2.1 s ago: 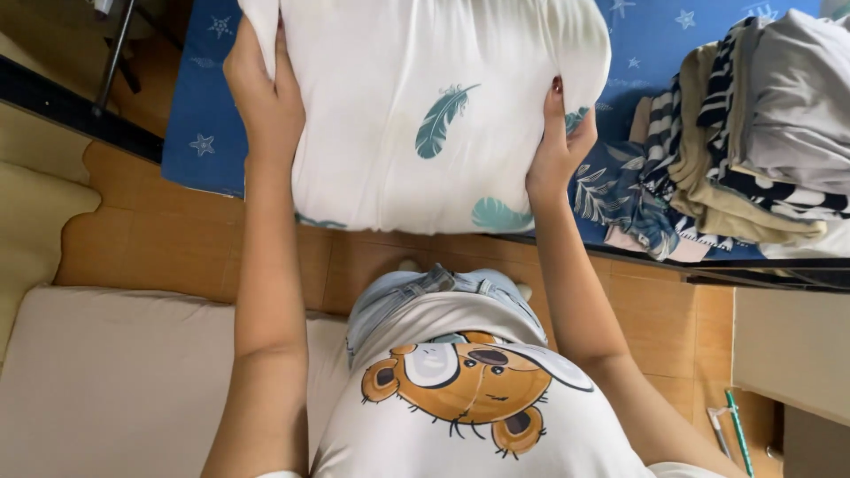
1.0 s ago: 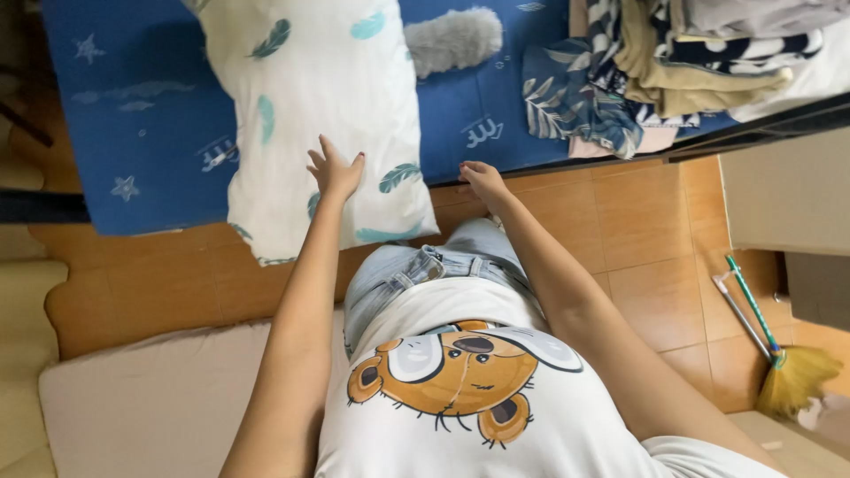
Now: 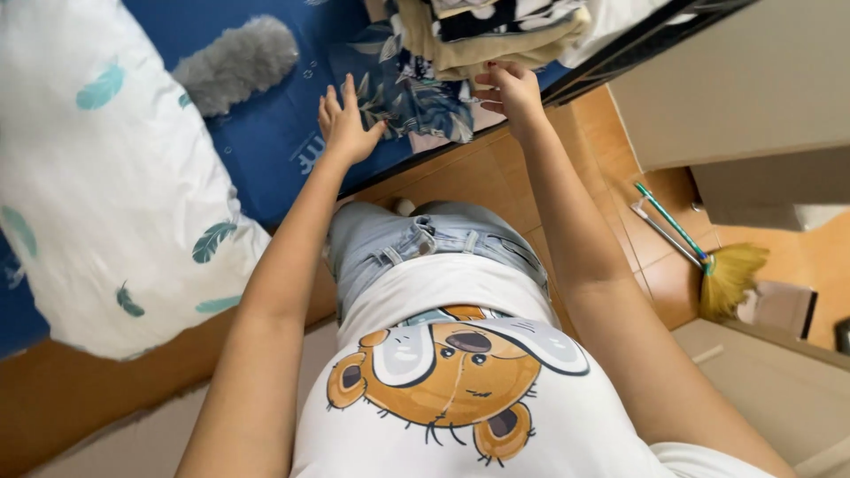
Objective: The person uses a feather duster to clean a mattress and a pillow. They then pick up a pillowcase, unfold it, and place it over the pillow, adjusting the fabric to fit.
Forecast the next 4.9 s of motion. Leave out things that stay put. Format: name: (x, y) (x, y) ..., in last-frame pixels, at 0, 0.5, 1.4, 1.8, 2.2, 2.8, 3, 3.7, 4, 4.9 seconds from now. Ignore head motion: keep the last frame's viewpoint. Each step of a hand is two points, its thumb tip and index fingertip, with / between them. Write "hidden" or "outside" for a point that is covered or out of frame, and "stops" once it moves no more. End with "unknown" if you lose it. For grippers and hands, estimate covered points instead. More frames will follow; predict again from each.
white feather-print pillow: (106, 166) (106, 166) (106, 166) (106, 166) (106, 166) (106, 166) (106, 166) (163, 185) (154, 204) (182, 219)
gray fluffy duster: (232, 66) (232, 66) (232, 66) (257, 75) outside (417, 64) (416, 28) (11, 271) (172, 302) (240, 55)
left hand: (383, 124)/(346, 73) (310, 144)/(296, 116) (248, 78)/(233, 49) (268, 92)/(247, 56) outside (265, 61)/outside (115, 167)/(48, 143) (159, 315)/(207, 297) (125, 359)/(164, 336) (136, 382)/(172, 361)
right hand: (494, 66)/(486, 62) (407, 96)/(400, 94) (391, 204)/(387, 204) (402, 172)/(396, 177) (328, 146)/(327, 146) (354, 96)/(345, 111) (378, 82)/(373, 104) (212, 232)/(190, 213) (270, 214)/(267, 214) (312, 131)/(317, 141)

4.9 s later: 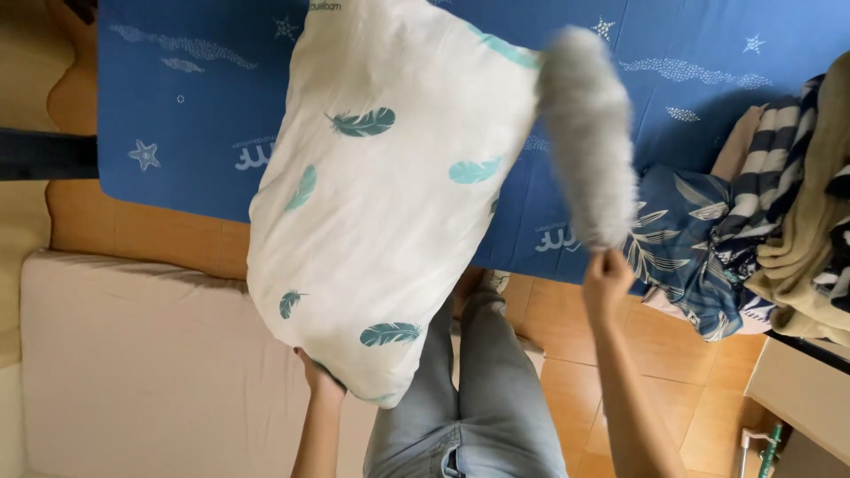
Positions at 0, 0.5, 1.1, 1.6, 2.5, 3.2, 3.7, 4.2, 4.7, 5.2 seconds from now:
white feather-print pillow: (385, 193) (388, 191) (396, 200) (405, 193) (390, 192) (498, 176) (487, 155) (473, 169) (486, 176) (488, 180)
gray fluffy duster: (591, 146) (618, 158) (462, 100) (276, 368) (567, 70) (713, 136) (439, 135) (735, 201) (460, 202) (346, 215)
left hand: (293, 343)/(317, 330) (292, 345)/(315, 332) (322, 376)/(346, 377) (344, 383)/(356, 389) (306, 331)/(309, 326) (322, 217)/(331, 217) (369, 235)/(361, 224) (326, 248)/(338, 240) (330, 273)/(334, 265) (349, 299)/(349, 299)
right hand: (594, 251)/(589, 261) (601, 249)/(593, 265) (553, 189)/(549, 197) (393, 320)/(378, 308) (503, 150)/(505, 158) outside/(833, 55) (519, 274)/(516, 271) (660, 273)/(651, 274) (546, 284)/(540, 269) (491, 278)/(486, 273)

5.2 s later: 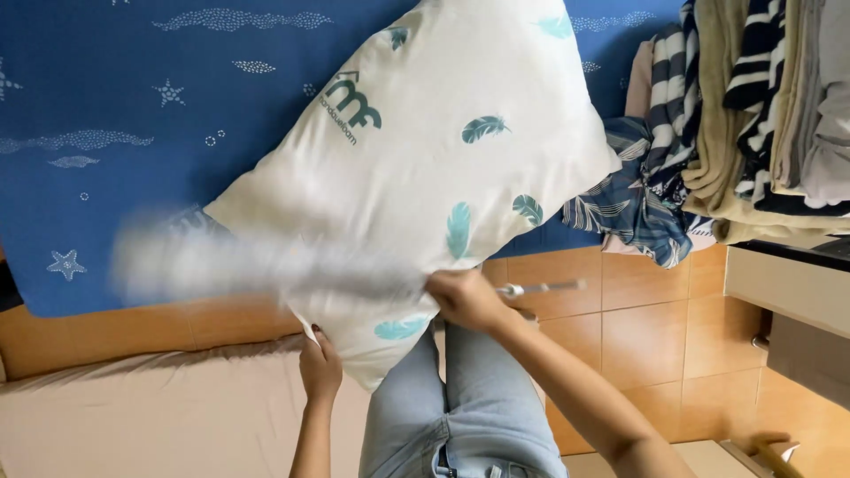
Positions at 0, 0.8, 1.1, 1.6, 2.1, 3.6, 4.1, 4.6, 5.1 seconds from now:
white feather-print pillow: (425, 179) (421, 172) (415, 176) (417, 174) (424, 138) stops
gray fluffy duster: (286, 266) (342, 317) (676, 115) (465, 126) (589, 39) outside stops
folded gray and beige linens: (821, 106) (821, 106) (821, 106) (821, 106) (821, 106) outside outside outside outside
left hand: (323, 339)/(324, 338) (326, 328)/(318, 322) (328, 321)/(327, 319) (311, 269)/(251, 258) (450, 163)/(384, 113) (431, 157)/(361, 108) (561, 108)/(564, 68) (796, 159)/(785, 153) (778, 172)/(766, 170)
right hand: (446, 282)/(439, 279) (483, 275)/(473, 275) (633, 198)/(623, 200) (517, 227)/(518, 227) (592, 57)/(612, 31) (816, 154)/(832, 152) (808, 119)/outside outside outside

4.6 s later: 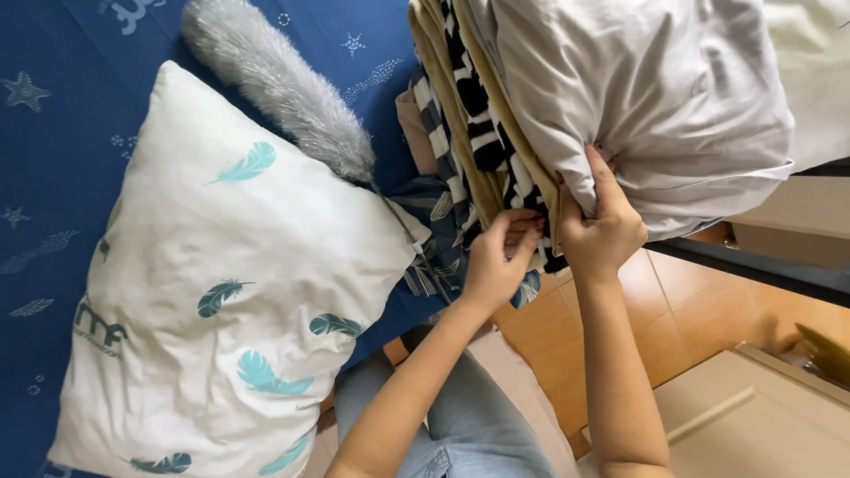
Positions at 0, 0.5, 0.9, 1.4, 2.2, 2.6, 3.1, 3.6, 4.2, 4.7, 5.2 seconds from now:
white feather-print pillow: (226, 285) (226, 285) (226, 285) (226, 285) (226, 285) (226, 285) (226, 285) (226, 285) (226, 285) (245, 322) (241, 313)
pale yellow pillowcase: (534, 166) (534, 166) (534, 166) (536, 170) (573, 204) (527, 243) (308, 315) (231, 450) outside (281, 475) outside
folded gray and beige linens: (637, 100) (646, 111) (645, 113) (650, 101) (657, 99) (839, 95) (639, 148) (526, 249) hidden hidden hidden
left hand: (536, 228)/(532, 215) (545, 225)/(538, 220) (528, 225)/(526, 227) (538, 228)/(534, 225) (561, 216)/(548, 239) (423, 323)/(432, 322) (256, 412)/(265, 403) (175, 469)/(203, 435) (180, 470)/(195, 444) outside/(103, 477) (116, 453)/(106, 442)
right hand: (572, 185)/(589, 147) (570, 196)/(600, 153) (546, 269)/(596, 184) (602, 225)/(608, 176) (635, 213)/(644, 173) outside (534, 261)/(560, 225) (294, 421)/(327, 372) (335, 464)/(361, 430) (294, 475)/(305, 446) outside

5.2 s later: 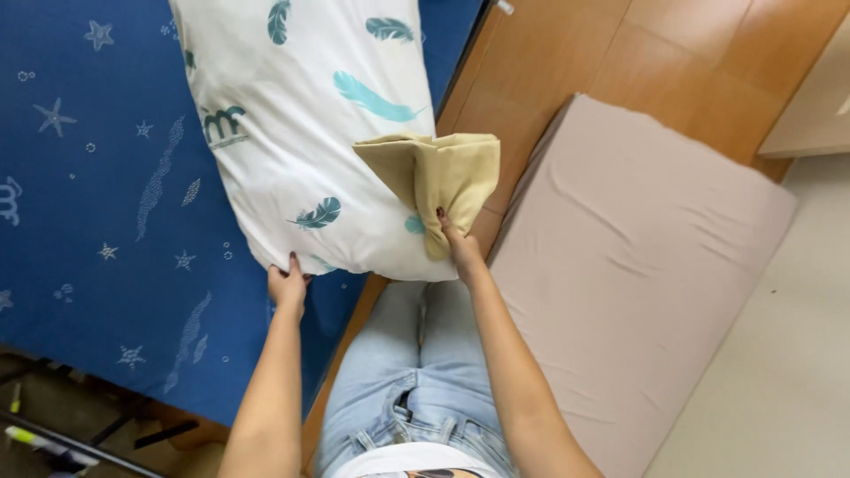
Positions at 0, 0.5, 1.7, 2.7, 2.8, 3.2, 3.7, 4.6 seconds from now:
white feather-print pillow: (319, 119) (333, 150) (330, 193) stops
pale yellow pillowcase: (441, 179) (459, 167) (433, 210) (460, 252) (470, 277) (510, 299) (523, 303) (493, 282)
left hand: (295, 251)/(289, 261) (286, 310)/(297, 312) (403, 210)/(434, 194) (409, 244)/(439, 227) (414, 250)/(455, 242) (517, 314)/(509, 272) (460, 273)/(466, 272) (417, 224)/(417, 211)
right hand: (441, 216)/(440, 220) (477, 201)/(478, 213) (469, 249)/(469, 206) (502, 260)/(499, 236) (521, 257)/(508, 241) (542, 283)/(530, 277) (590, 295)/(591, 297) (590, 319)/(599, 324)

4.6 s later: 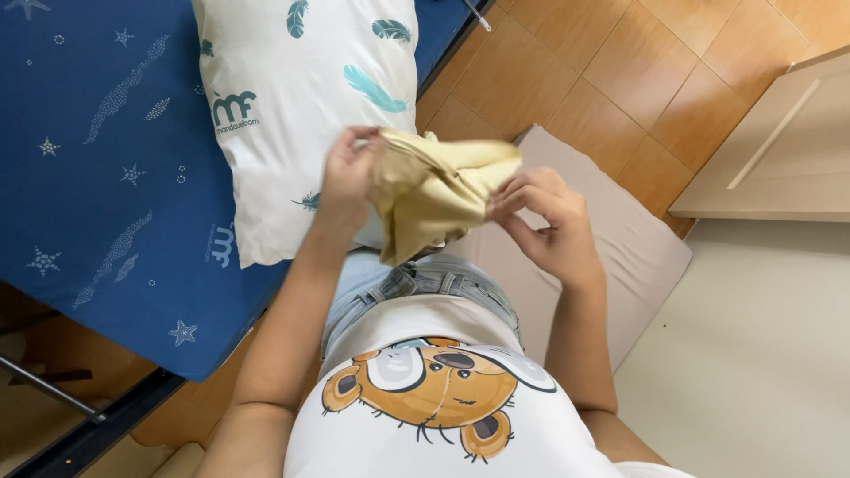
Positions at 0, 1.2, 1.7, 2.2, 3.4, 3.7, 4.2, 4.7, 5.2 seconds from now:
pale yellow pillowcase: (432, 189) (516, 221) (495, 202) (469, 178) (415, 147) (432, 115) (521, 158) (540, 166) (582, 190)
left hand: (379, 141)/(381, 131) (512, 243)/(515, 190) (535, 306)/(548, 280) (408, 103)/(417, 101) (385, 134)/(405, 122) (434, 147)/(444, 132) (403, 217)/(418, 150) (363, 74)/(368, 73) (512, 225)/(528, 189)
right hand: (497, 213)/(501, 210) (477, 176)/(472, 153) (494, 164)/(491, 141) (502, 159)/(496, 138) (424, 196)/(442, 153) (470, 162)/(474, 130) (700, 144)/(702, 139) (717, 170)/(714, 150) (674, 168)/(675, 147)

